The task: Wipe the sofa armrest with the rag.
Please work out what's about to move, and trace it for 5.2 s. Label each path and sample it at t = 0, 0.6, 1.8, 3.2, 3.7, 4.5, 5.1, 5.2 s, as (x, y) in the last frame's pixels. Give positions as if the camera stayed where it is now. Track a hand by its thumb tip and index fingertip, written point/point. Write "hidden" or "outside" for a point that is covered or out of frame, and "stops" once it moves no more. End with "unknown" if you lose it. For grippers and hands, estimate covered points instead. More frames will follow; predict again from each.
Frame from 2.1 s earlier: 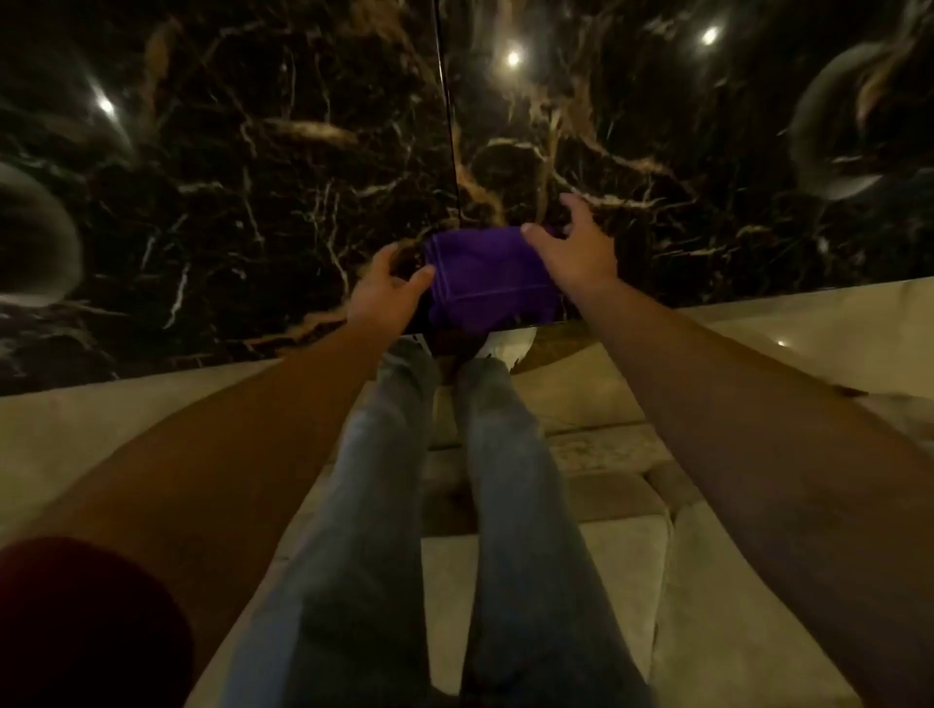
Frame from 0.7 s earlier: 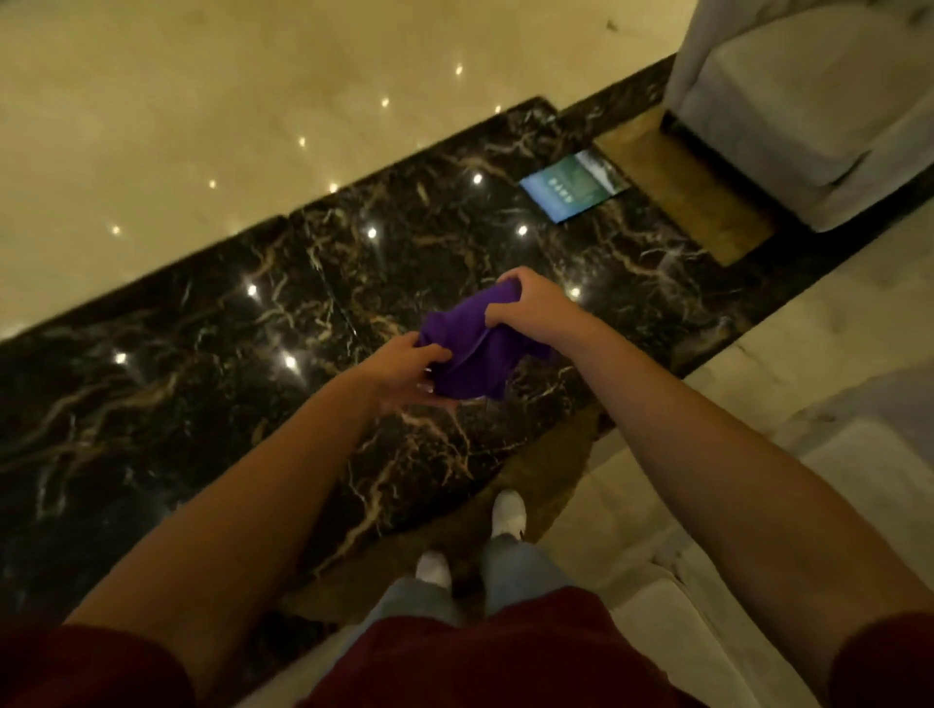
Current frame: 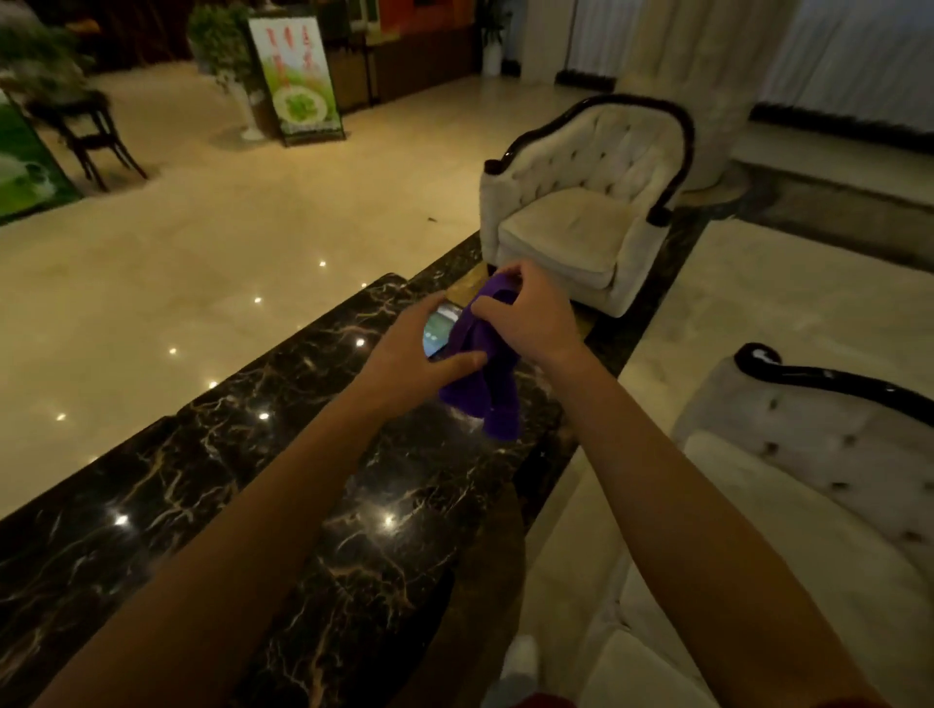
purple rag: (485, 362) (637, 286) (759, 279) (806, 333) (762, 351) (770, 353) (838, 370) (838, 369)
left hand: (481, 355)/(440, 289) (617, 285)/(637, 248) (751, 271)/(767, 260) (745, 337)/(737, 346) (724, 359)/(720, 362) (732, 355)/(722, 358) (737, 346)/(727, 359) (738, 346)/(725, 358)
right hand: (471, 299)/(494, 274) (657, 226)/(667, 223) (781, 247)/(758, 271) (810, 322)/(804, 338) (743, 344)/(760, 338) (762, 343)/(780, 345) (827, 360)/(844, 365) (826, 358)/(842, 363)

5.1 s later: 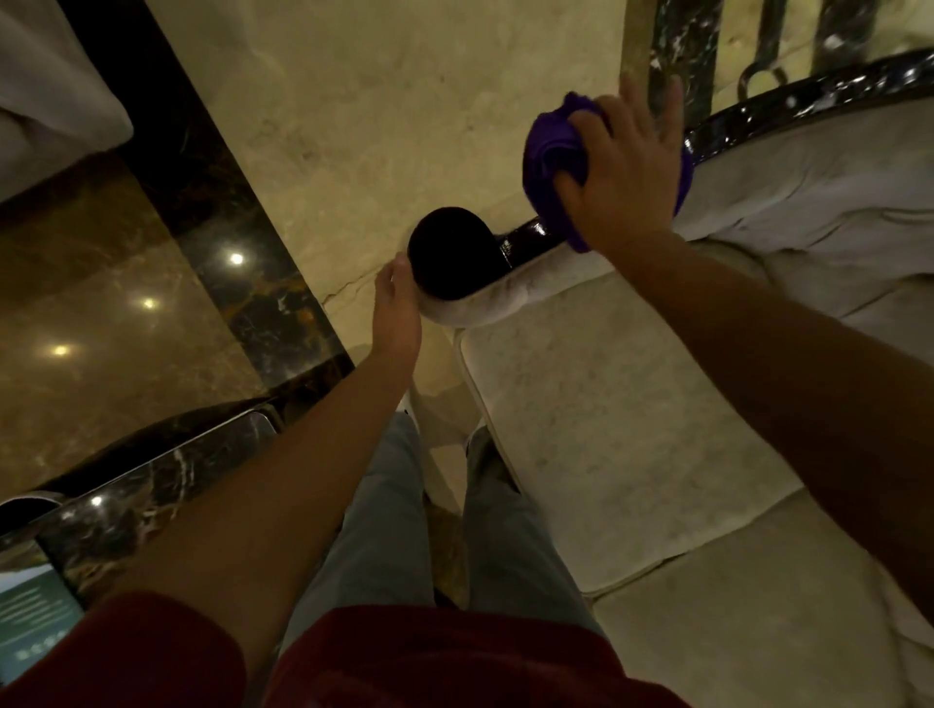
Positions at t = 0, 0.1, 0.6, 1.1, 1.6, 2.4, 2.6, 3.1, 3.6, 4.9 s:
purple rag: (587, 168) (586, 172) (535, 203) (516, 225) (644, 154) (705, 117) (754, 96) (898, 68) outside outside
left hand: (399, 257)/(401, 258) (401, 257)/(398, 259) (410, 262)/(374, 249) (466, 269)/(424, 212) (503, 246)/(487, 199) (595, 202)/(569, 196) (656, 161)/(628, 163) (797, 122)/(751, 108) (859, 114)/(805, 92) outside/(914, 44)
right hand: (558, 165)/(582, 125) (556, 169)/(579, 132) (513, 217)/(518, 167) (484, 241)/(491, 197) (600, 157)/(619, 115) (687, 118)/(703, 63) (744, 87)/(754, 47) (866, 42)/(895, 7) outside outside

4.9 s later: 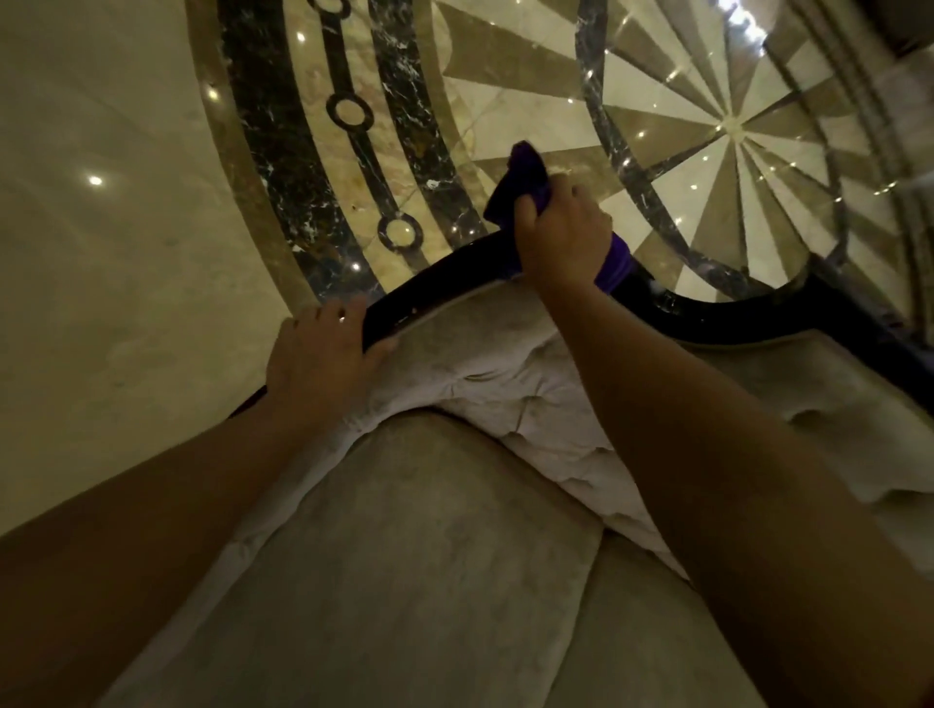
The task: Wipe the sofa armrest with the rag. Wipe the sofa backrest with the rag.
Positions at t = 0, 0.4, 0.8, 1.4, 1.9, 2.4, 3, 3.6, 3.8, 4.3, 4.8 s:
purple rag: (552, 222) (514, 248) (545, 231) (677, 296) (817, 283) (623, 261) (636, 271) (688, 530) outside outside outside
left hand: (389, 334)/(357, 300) (453, 299)/(406, 282) (483, 262)/(446, 254) (560, 236)/(548, 217) (560, 242)/(538, 218) (568, 246)/(538, 206) (385, 363)/(336, 312) (642, 495)/(616, 520) (796, 619)/(783, 706) outside outside
right hand: (527, 197)/(543, 196) (472, 221)/(488, 198) (533, 203)/(552, 175) (658, 277)/(675, 262) (749, 294)/(766, 285) (608, 233)/(623, 208) (618, 272)/(641, 234) (722, 527)/(730, 472) outside outside outside

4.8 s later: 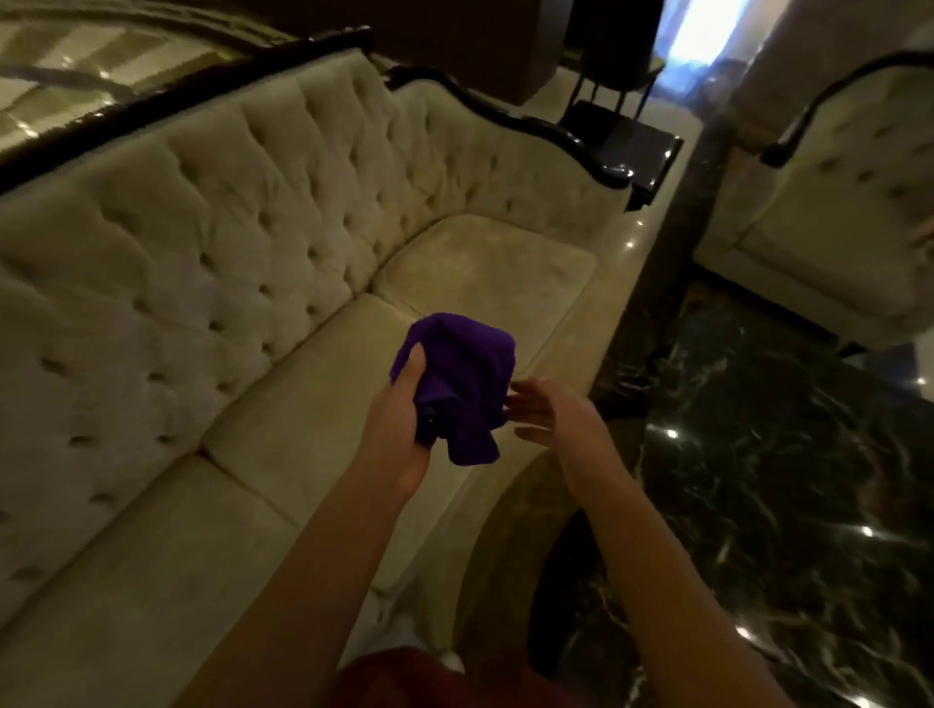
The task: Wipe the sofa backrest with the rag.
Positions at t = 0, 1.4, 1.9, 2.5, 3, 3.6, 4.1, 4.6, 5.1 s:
purple rag: (458, 382) (694, 190) (661, 143) (653, 99) (646, 82) (626, 116) (616, 129) (593, 136) (623, 129)
left hand: (421, 350)/(445, 347) (652, 159)/(653, 198) (653, 126)/(648, 146) (642, 78)/(638, 87) (647, 72)/(638, 73) (619, 101)/(615, 106) (600, 116)/(598, 124) (581, 121)/(578, 126) (576, 140)/(569, 130)
right hand: (532, 381)/(510, 393) (686, 191)/(698, 174) (692, 127)/(688, 124) (660, 91)/(663, 103) (643, 71)/(638, 78) (631, 110)/(616, 126) (619, 116)/(614, 127) (592, 130)/(595, 134) (623, 142)/(626, 137)

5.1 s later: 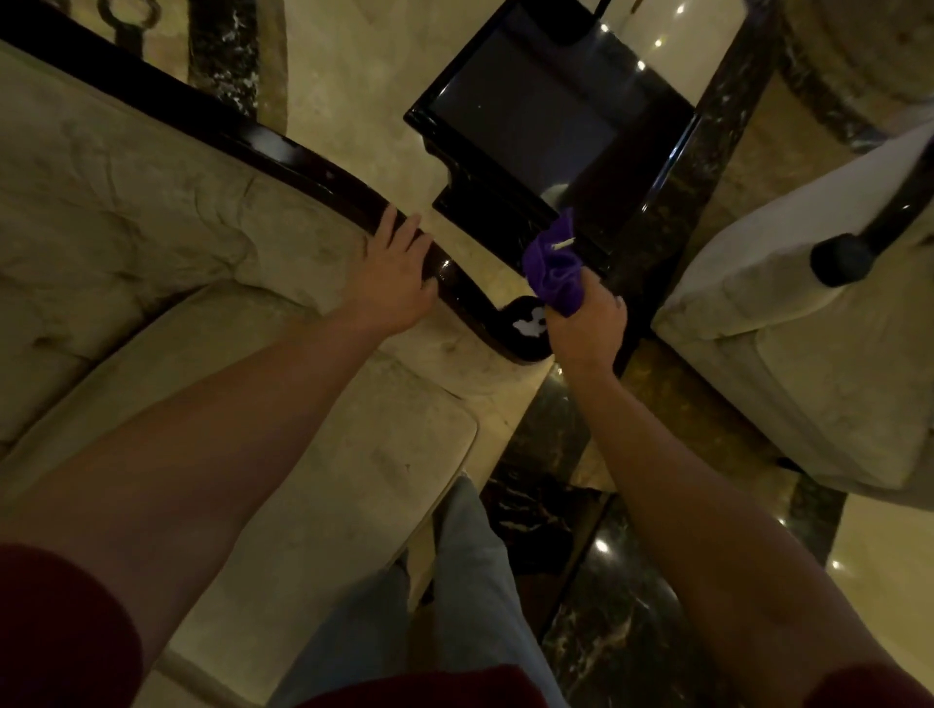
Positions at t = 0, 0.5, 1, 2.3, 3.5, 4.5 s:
purple rag: (555, 269) (513, 299) (523, 309) (367, 199) (240, 122) outside
left hand: (431, 275)/(423, 229) (420, 297)/(421, 232) (385, 291)/(343, 239) (286, 261)/(249, 188) (39, 180)/(9, 146) outside
right hand: (547, 305)/(556, 297) (499, 320)/(538, 274) (504, 322)/(529, 299) (327, 202)/(365, 148) (185, 128)/(206, 72) outside

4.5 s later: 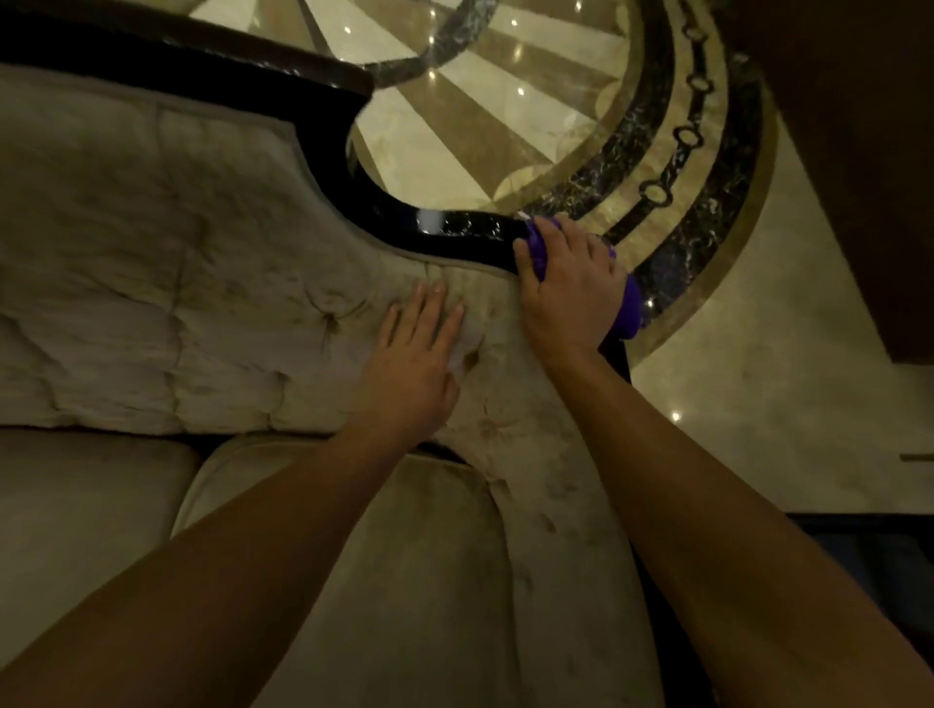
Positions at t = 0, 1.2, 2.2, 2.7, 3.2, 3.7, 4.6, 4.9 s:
purple rag: (587, 280) (520, 237) (358, 157) (425, 211) (527, 242) (557, 259) (682, 544) outside
left hand: (451, 371)/(453, 303) (324, 40)/(300, 103) outside outside (326, 17)/(301, 58) (329, 17)/(301, 74) (425, 360)/(425, 317) outside/(474, 666)
right hand: (525, 243)/(546, 224) (477, 200)/(474, 205) (378, 103)/(351, 74) (370, 131)/(361, 159) (452, 187)/(479, 201) (527, 205)/(547, 225) (684, 478)/(688, 516) (671, 596)/(623, 659)

